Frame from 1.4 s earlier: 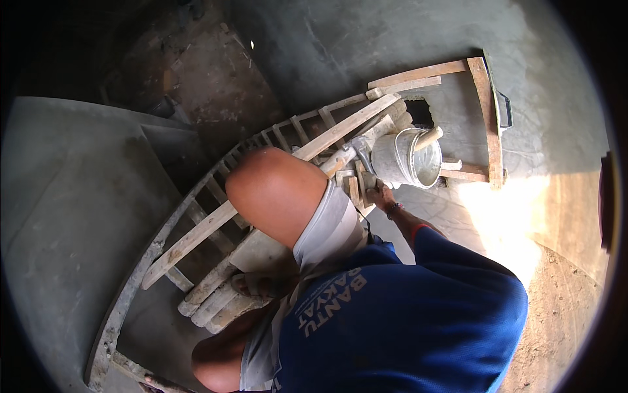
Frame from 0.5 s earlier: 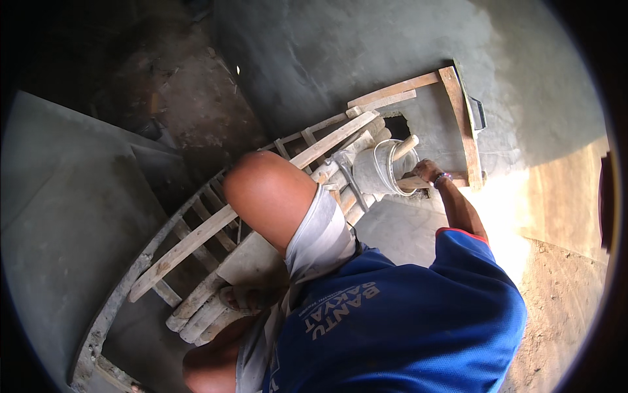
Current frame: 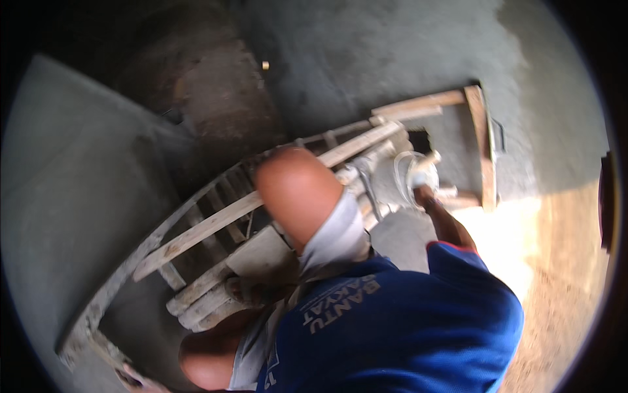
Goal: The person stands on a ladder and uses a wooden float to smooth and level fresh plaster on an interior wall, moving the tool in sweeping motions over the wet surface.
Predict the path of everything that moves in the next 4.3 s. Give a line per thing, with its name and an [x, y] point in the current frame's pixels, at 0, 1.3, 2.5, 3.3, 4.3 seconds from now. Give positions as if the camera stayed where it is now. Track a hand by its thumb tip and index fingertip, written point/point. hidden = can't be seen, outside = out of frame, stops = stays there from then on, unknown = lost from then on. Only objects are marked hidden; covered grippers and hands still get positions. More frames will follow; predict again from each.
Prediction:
left hand: [129, 369]/[119, 377] outside outside outside outside

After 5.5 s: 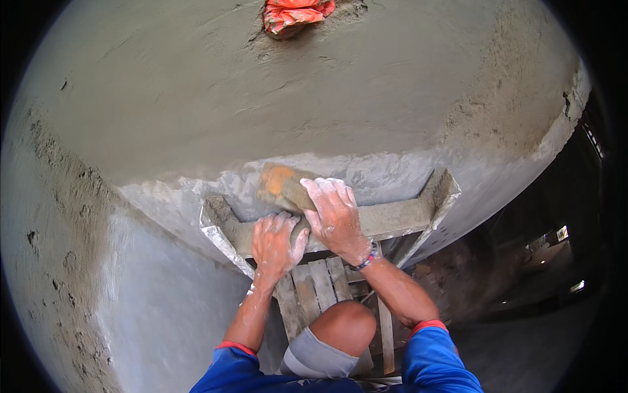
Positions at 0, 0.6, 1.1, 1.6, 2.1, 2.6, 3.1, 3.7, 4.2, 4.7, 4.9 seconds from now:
wooden plastering float: [296, 191] [296, 204] [316, 193] [311, 189] [269, 173] [203, 107] outside outside outside outside hidden
left hand: [305, 233]/[295, 221] [308, 234]/[297, 224] [301, 236]/[294, 226] [229, 235]/[190, 232] [243, 233]/[210, 221] [245, 236]/[214, 222] [244, 235]/[213, 221] [241, 236]/[213, 223] [241, 239]/[212, 227] [246, 237]/[219, 222] [247, 238]/[219, 222]
right hand: [312, 211]/[313, 179] [313, 217]/[297, 197] [330, 207]/[309, 187] [326, 194]/[307, 174] [283, 190]/[262, 170] [230, 132]/[208, 100] unknown

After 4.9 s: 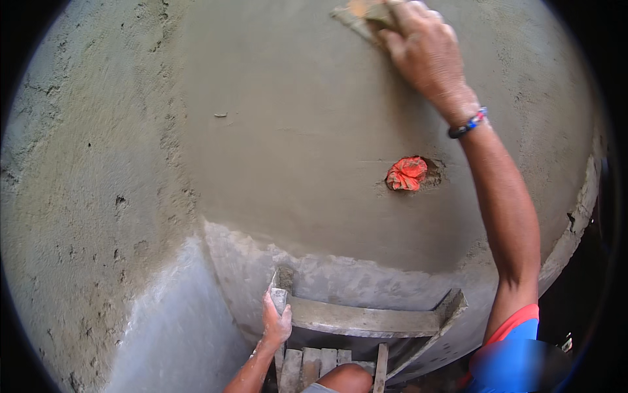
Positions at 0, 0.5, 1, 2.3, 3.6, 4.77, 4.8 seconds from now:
wooden plastering float: [378, 20] [296, 54] [297, 136] outside [350, 111] [363, 5] [341, 28]
right hand: [394, 44]/[389, 20] [319, 55]/[315, 34] [310, 127]/[298, 117] outside [372, 102]/[359, 81] [372, 15]/outside [372, 43]/[367, 15]

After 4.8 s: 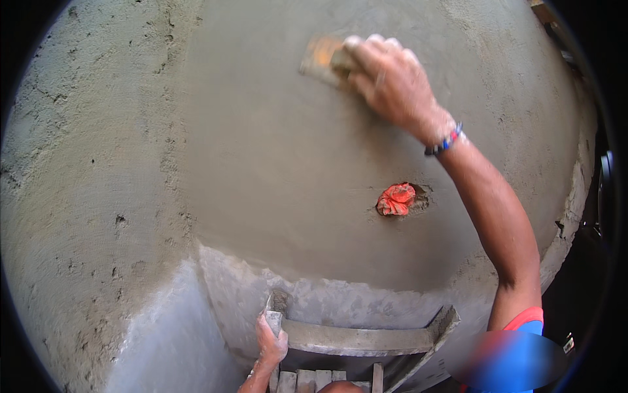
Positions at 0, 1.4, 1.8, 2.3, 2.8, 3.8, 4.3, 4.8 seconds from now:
wooden plastering float: [343, 63] [394, 120] [415, 148] [366, 131] [234, 107] [401, 83] [418, 165] [474, 195]
left hand: [283, 333]/[266, 313] [281, 334]/[264, 313] [279, 334]/[262, 313] [284, 332]/[265, 313] [285, 333]/[268, 312] [271, 331]/[251, 310] [270, 330]/[248, 310] [276, 330]/[254, 311]
right hand: [371, 77]/[368, 50] [418, 130]/[416, 103] [434, 151]/[428, 122] [385, 125]/[373, 105] [234, 106]/[232, 100] [415, 96]/[420, 81] [430, 170]/[434, 145] [475, 202]/[489, 177]

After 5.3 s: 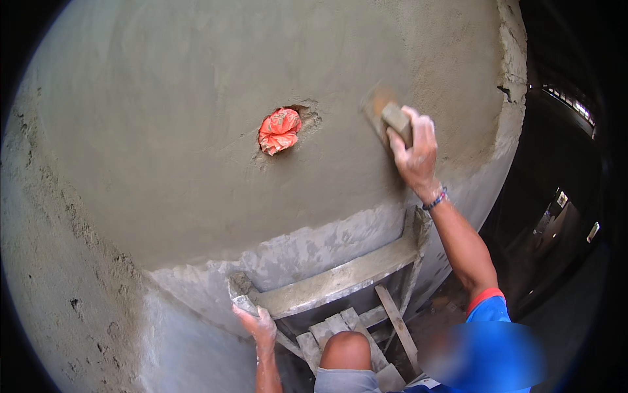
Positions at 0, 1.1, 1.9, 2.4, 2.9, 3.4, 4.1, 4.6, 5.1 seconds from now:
wooden plastering float: [391, 120] [345, 209] [263, 229] [311, 266] [277, 305] [156, 251] [179, 278] [132, 215] [92, 90]
left hand: [260, 308]/[232, 302] [257, 309]/[230, 303] [263, 308]/[236, 298] [263, 309]/[231, 298] [271, 320]/[260, 289] [165, 253]/[149, 257] [190, 274]/[171, 260] [138, 214]/[120, 200] [92, 73]/[85, 63]
right hand: [393, 133]/[402, 107] [356, 229]/[347, 204] [276, 239]/[257, 224] [314, 260]/[304, 244] [286, 290]/[270, 299] [325, 288]/[321, 284] [335, 279]/[332, 277] [335, 280]/[332, 277] [330, 285]/[328, 282]

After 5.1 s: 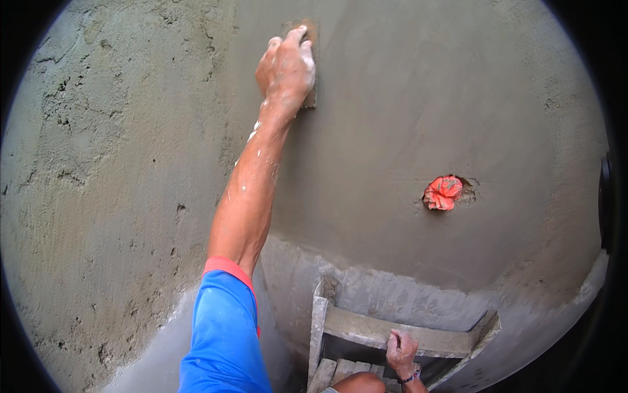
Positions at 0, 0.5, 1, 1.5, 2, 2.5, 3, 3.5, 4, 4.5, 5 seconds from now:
wooden plastering float: [300, 64] [321, 40] [411, 73] [395, 84] [350, 61] [393, 44] [297, 2] [298, 13] [300, 47] [330, 92] [348, 80]
left hand: [306, 51]/[299, 37] [331, 30]/[325, 16] [409, 62]/[409, 44] [399, 79]/[405, 60] [365, 56]/[368, 37] [405, 40]/[409, 24] outside outside [307, 36]/[302, 23] [335, 68]/[331, 50] [352, 61]/[349, 45]
right hand: [392, 336]/[392, 332] [387, 334]/[387, 331] [395, 331]/[396, 326] [407, 333]/[412, 326] [401, 333]/[405, 326] [401, 331]/[404, 325] [405, 331]/[409, 325] [401, 334]/[405, 328] [405, 332]/[408, 325] stops

